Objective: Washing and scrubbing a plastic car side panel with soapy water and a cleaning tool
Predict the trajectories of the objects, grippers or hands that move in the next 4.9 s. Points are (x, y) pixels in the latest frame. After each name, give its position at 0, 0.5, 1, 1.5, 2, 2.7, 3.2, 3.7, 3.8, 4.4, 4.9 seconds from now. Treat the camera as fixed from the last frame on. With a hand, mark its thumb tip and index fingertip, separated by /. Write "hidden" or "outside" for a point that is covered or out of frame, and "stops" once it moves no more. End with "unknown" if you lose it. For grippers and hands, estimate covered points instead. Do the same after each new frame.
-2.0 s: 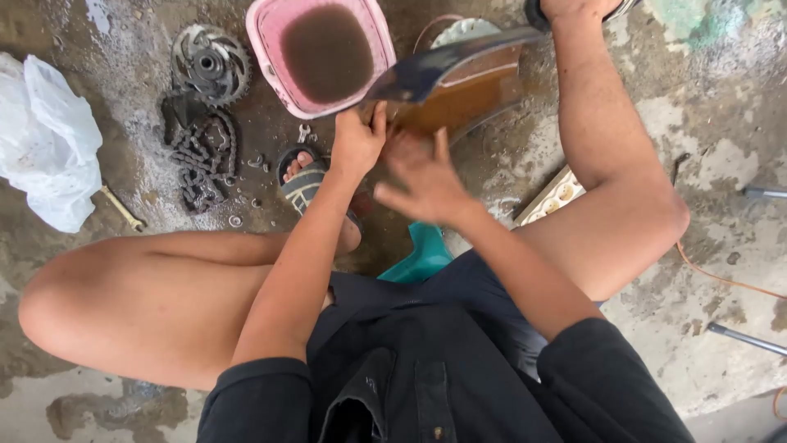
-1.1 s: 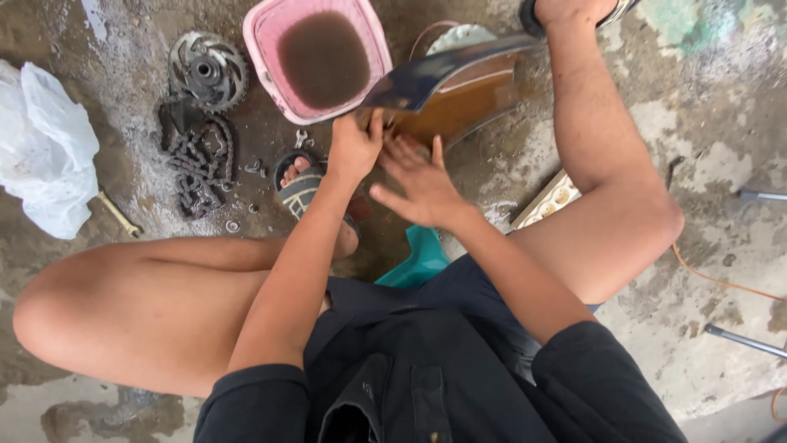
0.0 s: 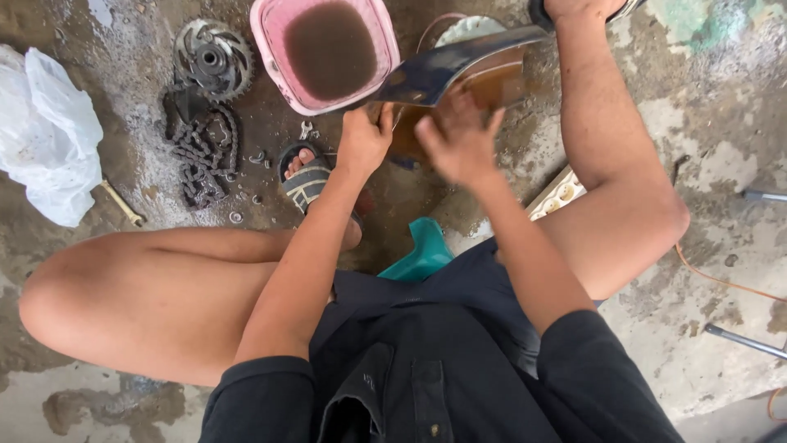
right hand: (418, 122)/(433, 109) (417, 129)/(431, 110) (379, 172)/(384, 138) (436, 102)/(457, 80) (411, 149)/(415, 127) (457, 97)/(468, 79) (437, 120)/(440, 106) (418, 143)/(429, 120) (442, 120)/(447, 108) (449, 119)/(458, 106) (396, 182)/(401, 146)

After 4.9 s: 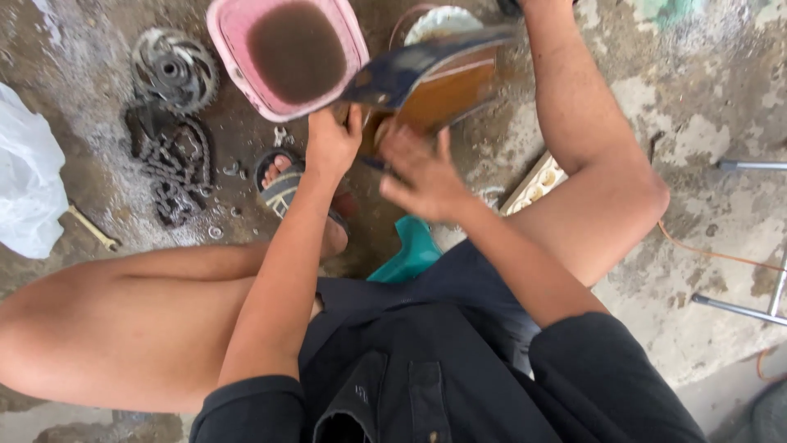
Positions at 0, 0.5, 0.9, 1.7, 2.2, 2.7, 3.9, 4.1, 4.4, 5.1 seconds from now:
small reddish-brown scrubbing pad: hidden (461, 68) hidden hidden (385, 110) hidden (484, 58) (482, 59) (478, 61) (470, 65)
left hand: (358, 94)/(346, 129) (363, 98)/(357, 127) (360, 99)/(358, 118) (367, 91)/(360, 115) (366, 96)/(364, 121) (367, 100)/(361, 124) (360, 102)/(351, 127) (362, 94)/(355, 86) (363, 98)/(359, 115) (364, 95)/(359, 108)
right hand: (378, 183)/(381, 145) (424, 100)/(442, 73) (361, 182)/(358, 144) (356, 168)/(364, 135) (373, 140)/(367, 121) (399, 127)/(404, 106) (436, 89)/(444, 87) (390, 127)/(390, 135) (412, 97)/(422, 94) (403, 114)/(413, 144)

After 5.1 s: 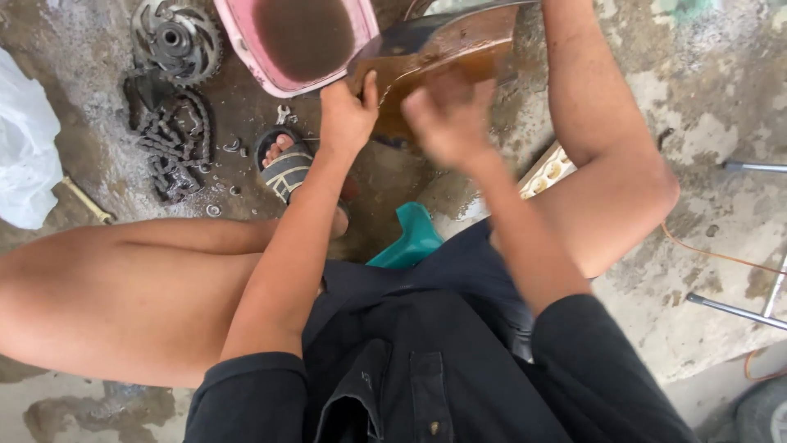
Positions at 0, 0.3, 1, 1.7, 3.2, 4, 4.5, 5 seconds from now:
curved dark blue plastic panel with brown inner side: (428, 71) (426, 71) (429, 76) (427, 72) (443, 74) (447, 70) (445, 68) (440, 68)
small reddish-brown scrubbing pad: (483, 45) (479, 47) (473, 59) (468, 69) (485, 81) hidden hidden hidden
left hand: (370, 74)/(365, 88) (367, 75)/(359, 88) (372, 71)/(366, 67) (364, 62)/(356, 56) (395, 62)/(421, 34) (389, 73)/(409, 44) (394, 69)/(409, 43) (395, 77)/(406, 45)
right hand: (411, 94)/(420, 126) (452, 63)/(463, 53) (449, 77)/(460, 73) (444, 101)/(460, 82) (478, 127)/(473, 91) (404, 141)/(399, 124) (438, 96)/(456, 71) (470, 68)/(485, 50)

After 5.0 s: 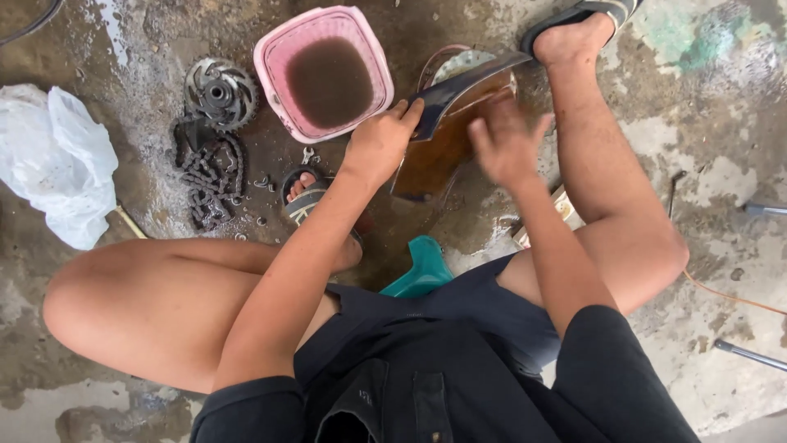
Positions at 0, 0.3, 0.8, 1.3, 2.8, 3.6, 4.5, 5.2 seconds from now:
curved dark blue plastic panel with brown inner side: (448, 123) (451, 122) (455, 120) (455, 118) (452, 131) (491, 76) (493, 68) (495, 67)
small reddish-brown scrubbing pad: hidden hidden hidden hidden (455, 157) (490, 129) hidden (467, 159)
left hand: (408, 130)/(418, 104) (402, 123)/(420, 101) (391, 128)/(421, 96) (390, 131)/(419, 97) (391, 151)/(408, 118) (419, 116)/(451, 75) (498, 120)/(523, 78) (508, 114)/(531, 67)
right hand: (475, 123)/(490, 106) (463, 132)/(476, 117) (423, 166)/(424, 151) (436, 158)/(436, 155) (409, 223)/(445, 163) (440, 178)/(468, 122) (418, 175)/(440, 128) (397, 202)/(444, 148)

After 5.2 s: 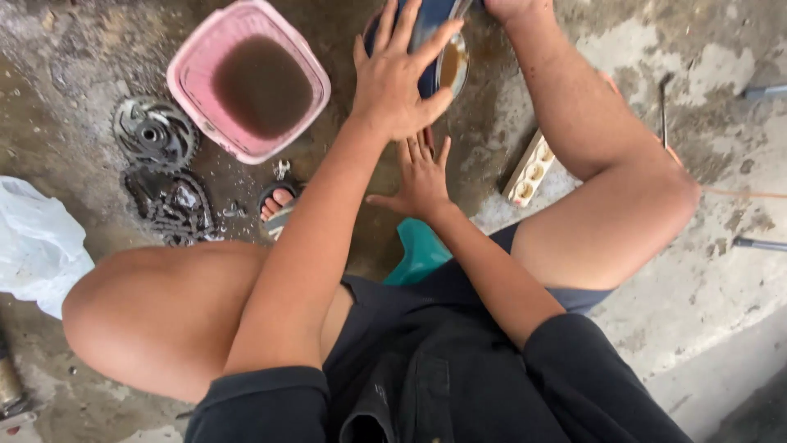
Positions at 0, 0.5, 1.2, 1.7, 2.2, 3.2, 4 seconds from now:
curved dark blue plastic panel with brown inner side: (421, 34) (417, 52) (422, 36) (418, 55) (421, 44) (435, 21) (439, 12)
small reddish-brown scrubbing pad: (425, 135) (428, 135) (431, 134) hidden hidden (441, 78) (460, 21)
right hand: (366, 200)/(399, 130) (367, 167)/(396, 102) (386, 194)/(407, 128) (400, 166)/(415, 101) (402, 167)/(412, 98) (397, 140)/(410, 85) (423, 64)/(440, 24)

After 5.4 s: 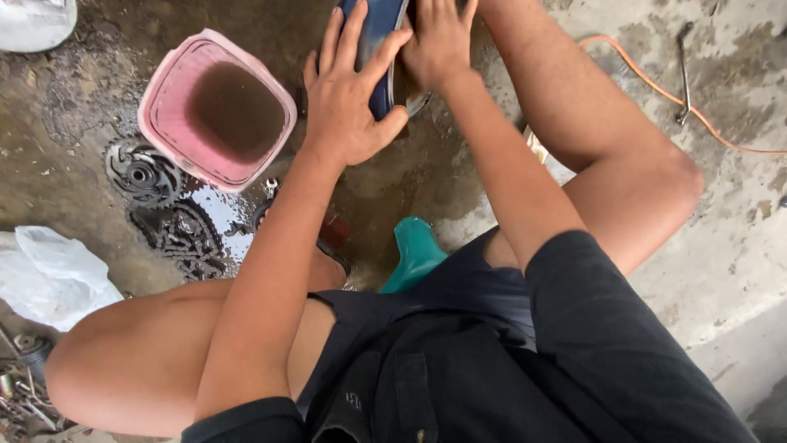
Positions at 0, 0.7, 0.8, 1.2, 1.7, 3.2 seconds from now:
curved dark blue plastic panel with brown inner side: (373, 37) (372, 62) (372, 72) (365, 62) (379, 34) (380, 22)
right hand: (401, 14)/outside (385, 169)/(380, 136) (376, 151)/(377, 111) (366, 123)/(361, 80) (376, 117)/(366, 81) (382, 112)/(373, 67)

